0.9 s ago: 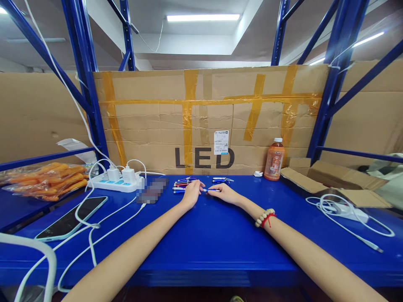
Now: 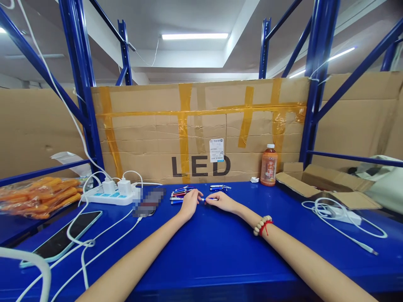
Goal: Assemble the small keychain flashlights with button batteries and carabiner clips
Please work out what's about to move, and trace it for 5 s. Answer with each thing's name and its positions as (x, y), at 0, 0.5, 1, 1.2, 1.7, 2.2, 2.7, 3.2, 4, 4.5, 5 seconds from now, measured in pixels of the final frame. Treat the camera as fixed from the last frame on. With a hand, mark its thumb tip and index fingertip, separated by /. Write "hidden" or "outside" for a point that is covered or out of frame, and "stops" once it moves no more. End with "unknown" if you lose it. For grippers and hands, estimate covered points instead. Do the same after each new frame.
blue pen-shaped item with silver tip: (210, 200) (212, 199) (217, 195) (217, 194) (217, 191) hidden hidden hidden hidden hidden hidden
blue pen-shaped item with silver tip: (179, 199) (179, 199) (179, 199) (179, 199) (187, 199) (193, 197) (199, 196) (204, 196) (209, 197) stops
left hand: (203, 190)/(203, 193) (198, 188)/(200, 192) (208, 202)/(209, 203) (194, 198)/(197, 197) (191, 202)/(188, 198) (205, 200)/(200, 202) (200, 192)/(198, 198) (203, 193)/(202, 196) (196, 186)/(197, 191) stops
right hand: (204, 199)/(205, 206) (210, 198)/(205, 199) (221, 195)/(216, 196) (222, 195)/(215, 196) (222, 195)/(215, 194) (211, 192)/(208, 194) (206, 193)/(204, 196) (205, 197)/(201, 194) (203, 198)/(205, 200) (204, 197)/(203, 198) (203, 198)/(206, 200)

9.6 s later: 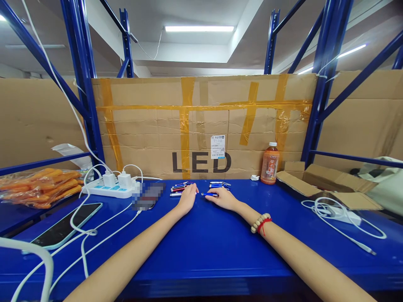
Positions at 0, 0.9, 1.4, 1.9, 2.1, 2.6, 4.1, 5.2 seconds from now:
right hand: (206, 196)/(206, 198) (204, 198)/(210, 201) (204, 199)/(212, 203) (204, 198)/(213, 203) (204, 198)/(213, 203) (204, 197)/(212, 203) (203, 199)/(210, 202) (211, 194)/(208, 192)

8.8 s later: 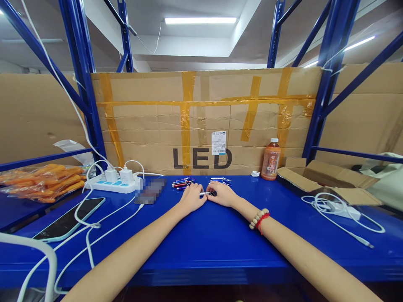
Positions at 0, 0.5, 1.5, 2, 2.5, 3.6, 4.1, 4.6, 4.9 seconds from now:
white pen-shaped item: (204, 194) (204, 193) (205, 194) (204, 194) (205, 193) (204, 188) (204, 187) (206, 187) (211, 188)
left hand: (206, 195)/(203, 194) (207, 195)/(202, 193) (207, 196)/(204, 193) (207, 196)/(204, 193) (206, 196)/(204, 193) (204, 189)/(202, 191) (203, 188)/(203, 189) (205, 188)/(205, 188) (202, 184)/(200, 185)
right hand: (208, 195)/(208, 194) (209, 195)/(208, 194) (208, 195)/(208, 194) (208, 195)/(208, 194) (208, 195)/(208, 194) (207, 188)/(207, 189) stops

